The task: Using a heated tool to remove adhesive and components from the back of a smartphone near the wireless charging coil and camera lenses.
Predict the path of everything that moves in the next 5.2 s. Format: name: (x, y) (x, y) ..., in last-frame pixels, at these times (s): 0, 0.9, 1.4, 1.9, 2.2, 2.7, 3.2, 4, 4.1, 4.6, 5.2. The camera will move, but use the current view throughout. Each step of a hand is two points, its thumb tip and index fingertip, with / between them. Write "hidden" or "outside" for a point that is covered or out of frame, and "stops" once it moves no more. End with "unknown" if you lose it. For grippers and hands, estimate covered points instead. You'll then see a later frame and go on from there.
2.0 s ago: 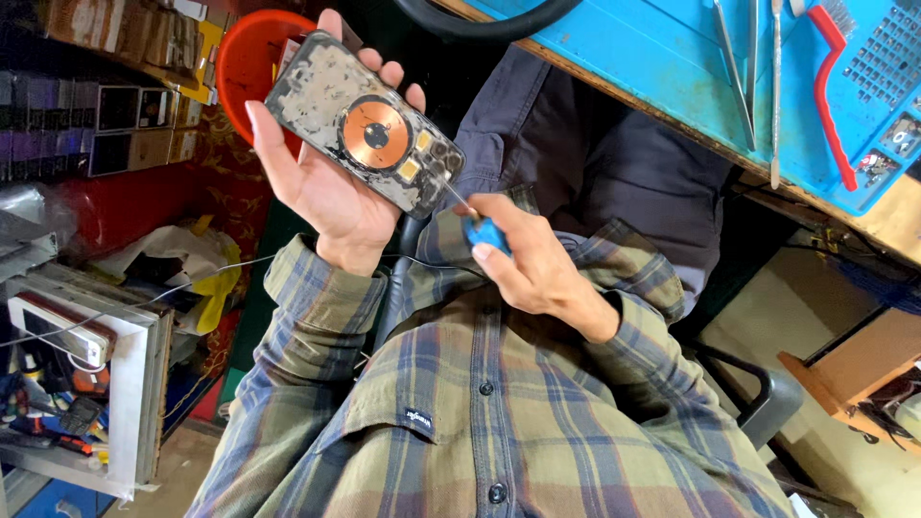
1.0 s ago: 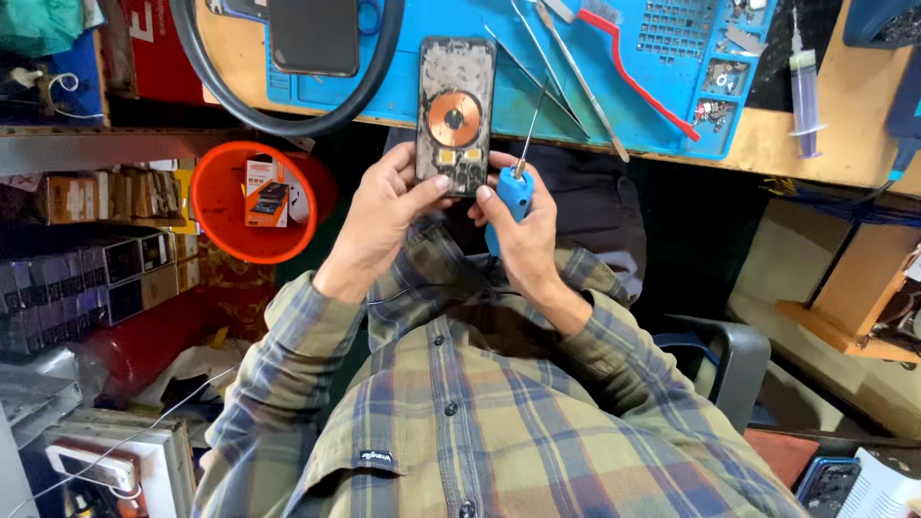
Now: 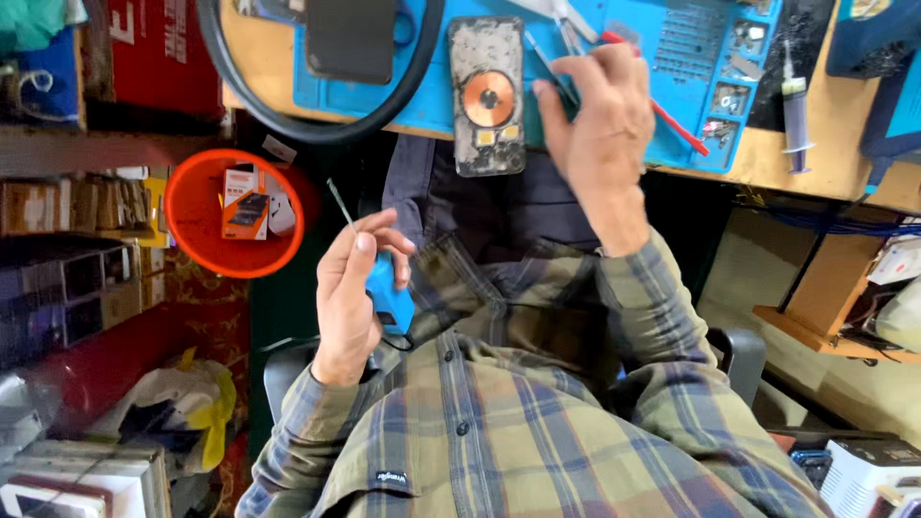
blue corded tool with thin metal tip: (384, 286) (376, 291) (382, 254) (393, 245) (399, 241) (406, 257) (409, 246) (420, 271) (432, 270) (399, 251) (475, 219)
curved metal tweezers: (551, 60) (424, 230) (422, 228) (415, 246) (424, 241) (413, 259) (415, 248) (150, 358) (183, 345) (578, 52) (595, 83)
left hand: (361, 236)/(394, 218) (369, 247)/(398, 257) (384, 247)/(401, 265) (396, 246)/(398, 290) (403, 244)/(406, 285) (404, 256)/(409, 295) (420, 241)/(421, 295) (409, 251)/(405, 253) (413, 257)/(410, 250) (376, 209)/(380, 187) (453, 178)/(454, 172)
right hand: (546, 75)/(560, 67) (398, 244)/(387, 226) (394, 239)/(390, 228) (404, 247)/(391, 246) (410, 244)/(398, 243) (414, 259)/(401, 260) (417, 247)/(410, 250) (173, 351)/(143, 317) (163, 347)/(193, 318) (566, 89)/(573, 26) (466, 251)/(453, 195)

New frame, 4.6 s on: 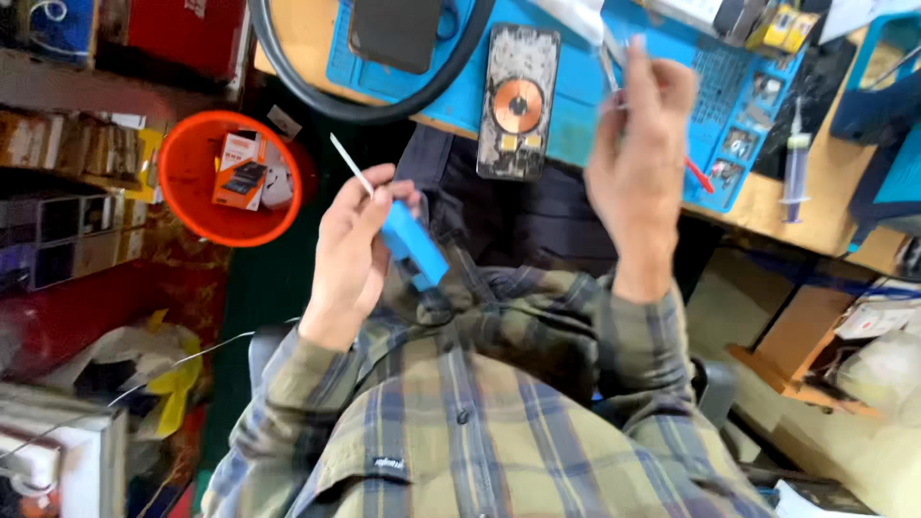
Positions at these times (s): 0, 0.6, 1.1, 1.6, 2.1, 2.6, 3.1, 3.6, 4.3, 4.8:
smartphone with exposed copper charging coil: (518, 102) (518, 102) (523, 131) (354, 177) (261, 155) (242, 153) (209, 167) (207, 169) (198, 169) (211, 173)
blue corded tool with thin metal tip: (407, 239) (490, 218) (576, 243) (441, 214) (411, 260) (384, 272) (370, 277) (365, 277) (368, 281) (376, 240)
curved metal tweezers: (613, 75) (614, 110) stops
left hand: (393, 194)/(398, 174) (477, 174)/(477, 169) (487, 187)/(485, 183) (284, 193)/(379, 151) (215, 179)/(280, 121) (214, 190)/(267, 124) (181, 215)/(240, 130) (177, 218)/(235, 133) (168, 219)/(228, 139) (159, 218)/(242, 128)
right hand: (598, 107)/(616, 48) (475, 248)/(471, 192) (545, 230)/(533, 221) (423, 223)/(406, 189) (400, 276)/(390, 226) (372, 280)/(367, 244) (360, 285)/(354, 255) (356, 284)/(350, 257) (359, 290)/(352, 263) (381, 259)/(370, 204)

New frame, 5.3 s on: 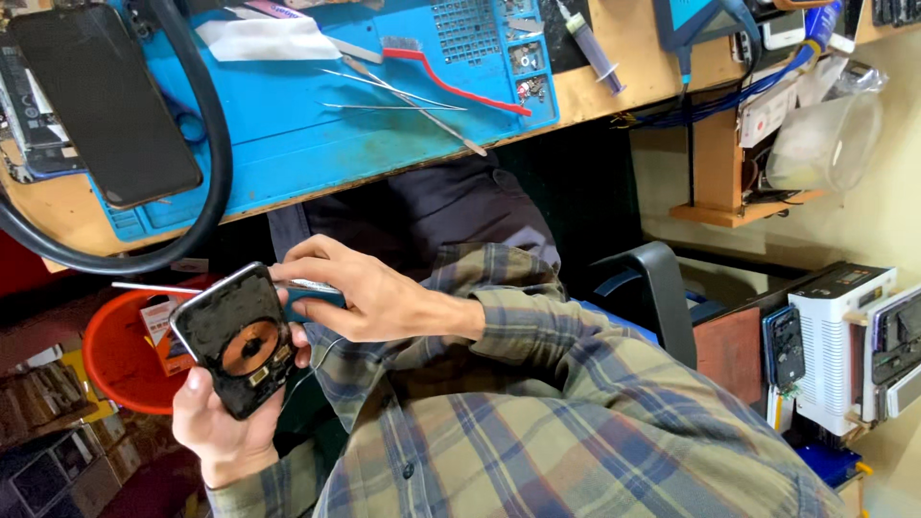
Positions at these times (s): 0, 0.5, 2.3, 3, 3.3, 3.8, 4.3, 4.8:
smartphone with exposed copper charging coil: (237, 340) (199, 354) (196, 353) (219, 347) (155, 351) (175, 351) (281, 348) (171, 337)
blue corded tool with thin metal tip: (305, 295) (272, 302) (268, 300) (277, 312) (327, 244) (327, 295) (345, 222) (324, 274)
left hand: (197, 369)/(254, 290) (153, 388)/(233, 298) (147, 390)/(216, 291) (155, 366)/(226, 307) (99, 385)/(163, 303) (125, 408)/(138, 306) (197, 425)/(248, 301) (121, 397)/(174, 301)
right hand: (299, 303)/(265, 272) (595, 101)/(583, 116) unknown

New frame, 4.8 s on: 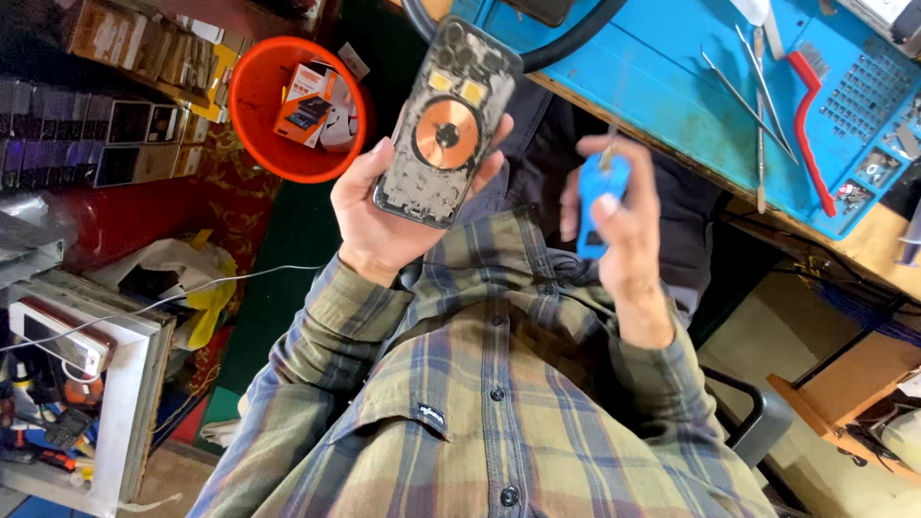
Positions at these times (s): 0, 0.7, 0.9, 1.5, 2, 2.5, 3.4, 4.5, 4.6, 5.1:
smartphone with exposed copper charging coil: (448, 125) (426, 118) (412, 137) (388, 137) (391, 139) (392, 138) (393, 133) (411, 136) stops
blue corded tool with thin metal tip: (602, 187) (522, 234) (519, 221) (490, 241) (488, 239) (486, 239) (500, 232) (499, 226) stops
left hand: (390, 139)/(462, 97) (390, 167)/(444, 92) (391, 179)/(446, 90) (320, 159)/(415, 86) (324, 152)/(418, 86) (326, 153)/(411, 82) (319, 149)/(415, 84) (456, 148)/(440, 103) stops
right hand: (598, 197)/(588, 148) (514, 238)/(506, 193) (520, 224)/(504, 176) (479, 247)/(479, 198) (477, 244)/(475, 199) (475, 244)/(474, 202) (492, 233)/(484, 191) (487, 228)/(487, 178) stops

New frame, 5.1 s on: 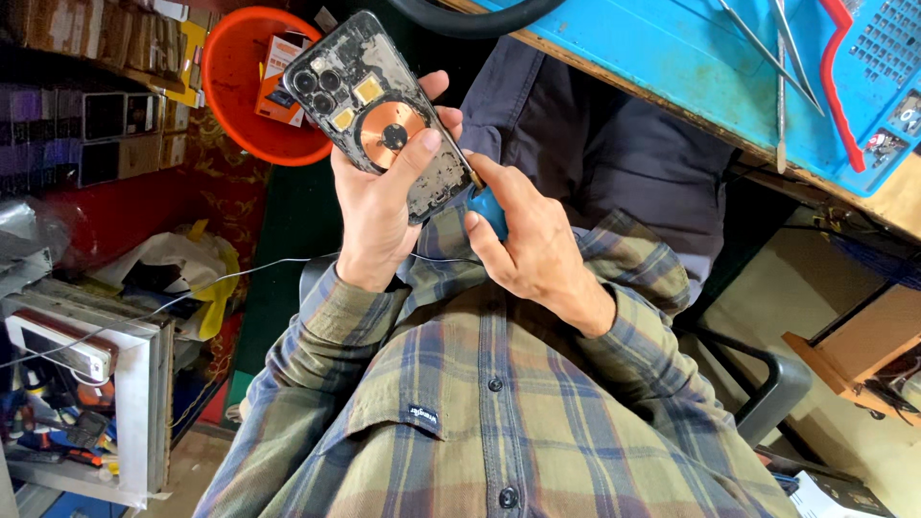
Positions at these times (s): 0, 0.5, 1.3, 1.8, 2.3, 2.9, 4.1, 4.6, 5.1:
smartphone with exposed copper charging coil: (380, 119) (381, 119) (389, 120) (397, 120) (408, 122) (405, 122) (410, 127) stops
blue corded tool with thin metal tip: (486, 210) (485, 209) (486, 206) (494, 196) (497, 193) (497, 198) (503, 195) stops
left hand: (431, 130)/(406, 78) (432, 129)/(407, 78) (438, 132)/(428, 92) (446, 136)/(437, 97) (455, 142)/(452, 103) (449, 133)/(449, 109) stops
right hand: (470, 215)/(471, 156) (469, 216)/(471, 156) (470, 211)/(471, 152) (477, 205)/(478, 145) (480, 200)/(482, 145) (478, 205)/(480, 151) (484, 202)/(484, 152) stops

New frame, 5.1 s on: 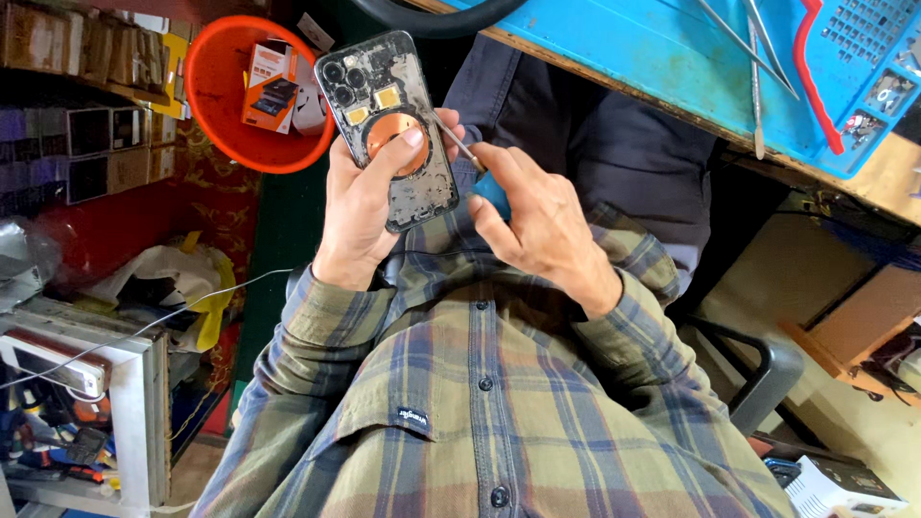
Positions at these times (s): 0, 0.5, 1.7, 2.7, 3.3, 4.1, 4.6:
smartphone with exposed copper charging coil: (389, 131) (383, 128) (381, 125) (375, 146) (367, 134) (385, 141) (385, 140)
blue corded tool with thin metal tip: (491, 190) (488, 197) (492, 191) (500, 182) (484, 194) (465, 190) (468, 188)
left hand: (421, 131)/(430, 116) (417, 127)/(424, 109) (408, 127)/(418, 97) (400, 146)/(422, 126) (393, 133)/(413, 117) (412, 141)/(433, 130) (410, 142)/(428, 134)
right hand: (471, 202)/(466, 153) (470, 206)/(465, 159) (476, 199)/(472, 145) (488, 201)/(465, 140) (467, 204)/(454, 144) (450, 193)/(446, 126) (452, 191)/(446, 124)

